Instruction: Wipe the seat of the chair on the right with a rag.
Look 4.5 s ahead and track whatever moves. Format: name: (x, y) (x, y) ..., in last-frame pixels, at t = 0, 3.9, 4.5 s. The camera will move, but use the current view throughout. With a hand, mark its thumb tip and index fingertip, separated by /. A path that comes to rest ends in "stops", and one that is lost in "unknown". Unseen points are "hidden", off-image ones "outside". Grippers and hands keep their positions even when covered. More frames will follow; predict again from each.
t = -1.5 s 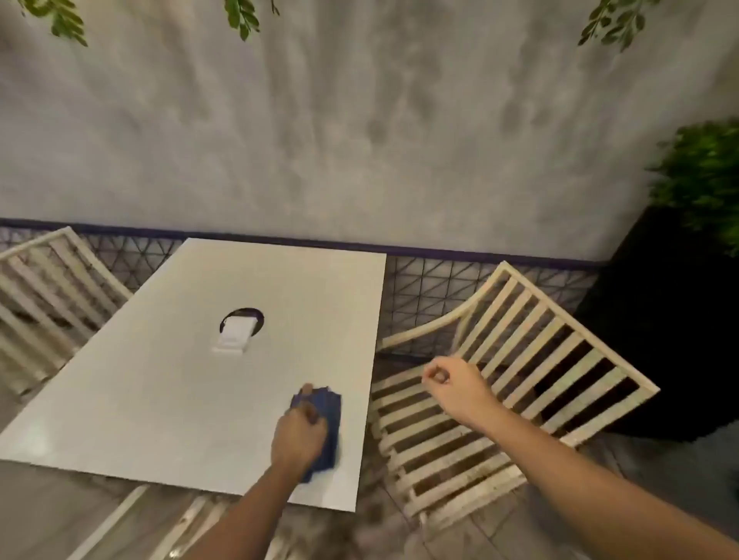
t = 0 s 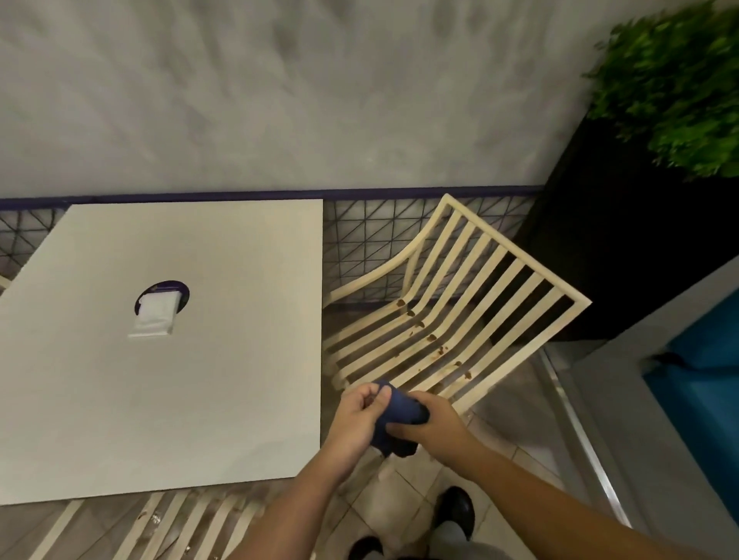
blue rag: (397, 418) (442, 392) (437, 397)
left hand: (389, 391)/(396, 396) (451, 413)/(437, 432) (449, 408)/(437, 427)
right hand: (391, 426)/(397, 404) (453, 384)/(444, 389) (447, 396)/(437, 398)

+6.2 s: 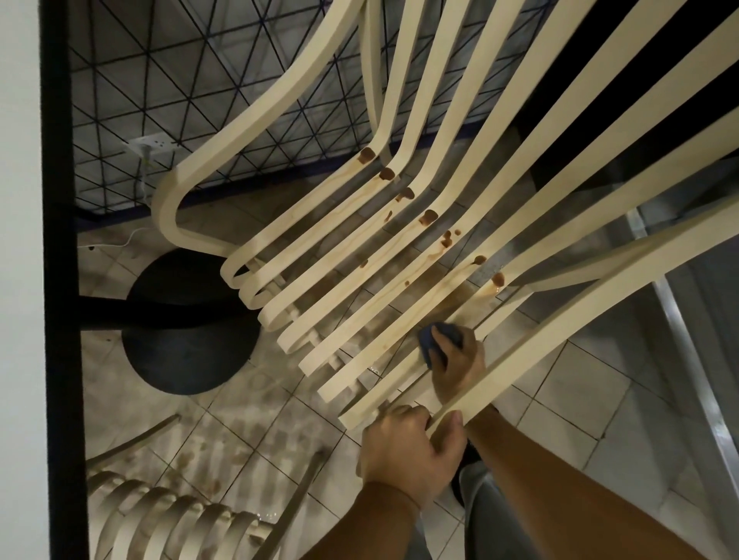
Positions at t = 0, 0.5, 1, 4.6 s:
blue rag: (439, 343) (464, 321) (485, 302) (508, 287)

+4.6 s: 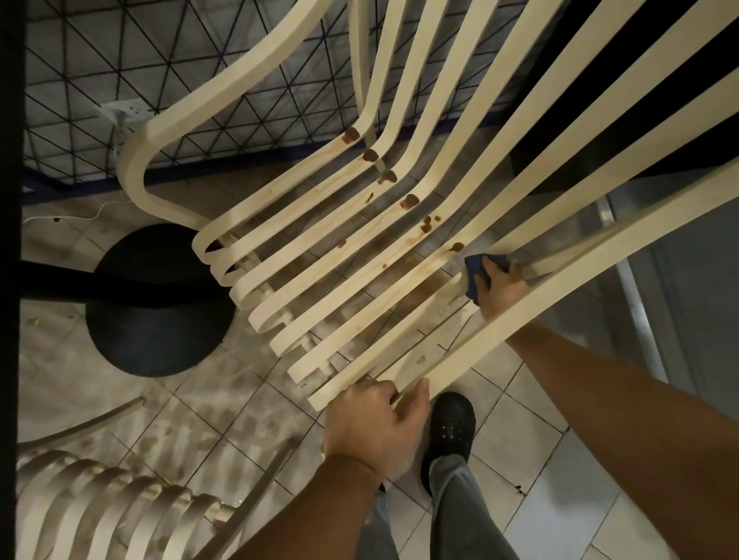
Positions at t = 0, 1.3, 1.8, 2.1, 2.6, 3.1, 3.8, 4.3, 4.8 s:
blue rag: (484, 275) (463, 292) (467, 330) (471, 365) (480, 442) hidden hidden hidden hidden
left hand: (428, 387)/(394, 424) (426, 391)/(395, 418) (428, 390)/(396, 423) (431, 386)/(394, 421) (411, 413)/(383, 404) unknown
right hand: (480, 276)/(488, 257) (459, 281)/(461, 275) unknown

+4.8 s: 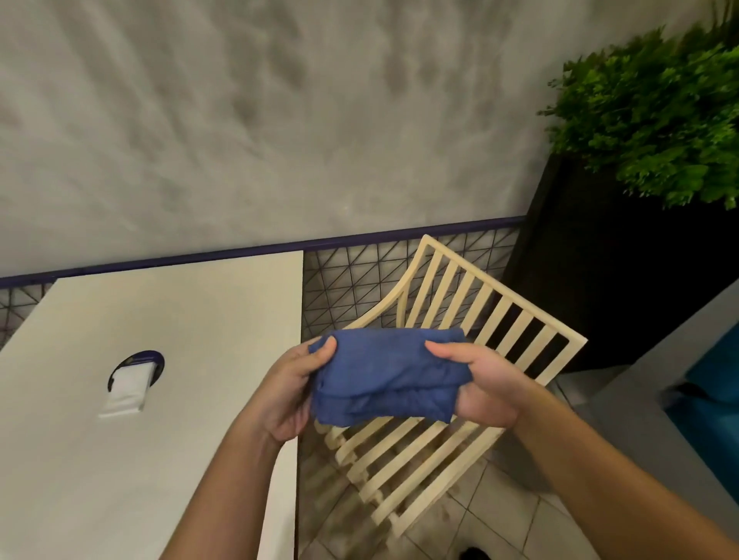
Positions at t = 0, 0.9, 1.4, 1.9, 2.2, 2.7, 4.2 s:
blue rag: (388, 374) (366, 445) (382, 454) (393, 460) (400, 470) (398, 468) (445, 430)
left hand: (332, 337)/(352, 339) (358, 416)/(379, 424) unknown
right hand: (421, 350)/(405, 341) (390, 434)/(387, 430) (464, 427)/(470, 427) (456, 430)/(464, 430) (456, 430)/(467, 434) (451, 438)/(465, 441) (452, 434)/(460, 437)

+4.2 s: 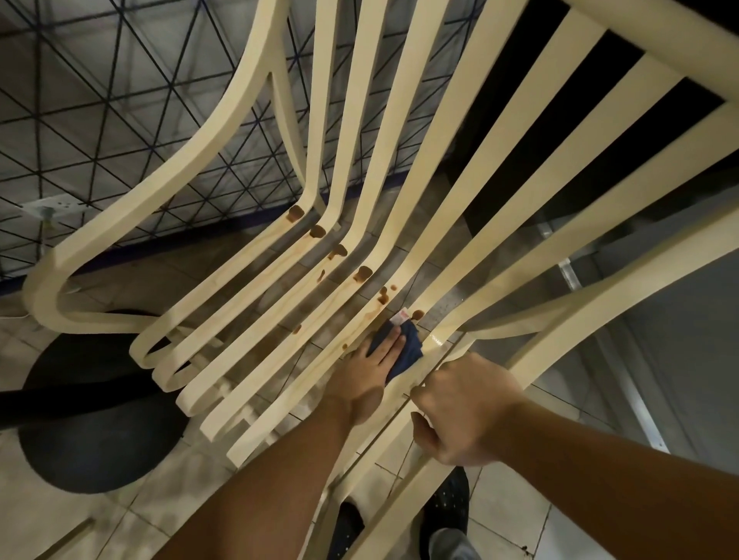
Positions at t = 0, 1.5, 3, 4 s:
blue rag: (395, 348) (385, 359) (376, 365) (395, 346)
left hand: (378, 380)/(395, 336) (376, 386)/(390, 346) (367, 404)/(379, 362) (392, 375)/(402, 332)

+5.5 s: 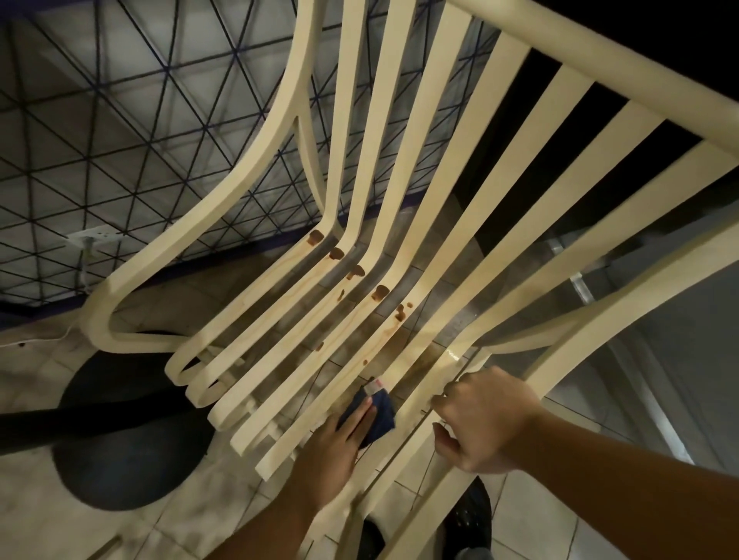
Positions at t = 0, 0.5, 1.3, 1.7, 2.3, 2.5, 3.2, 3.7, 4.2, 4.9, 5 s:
blue rag: (368, 416) (333, 458) (305, 480) (286, 495) (291, 443) (293, 446) (320, 417) (370, 352) (315, 416) (353, 370) (334, 395)
left hand: (352, 473)/(369, 416) (309, 523)/(325, 474) unknown

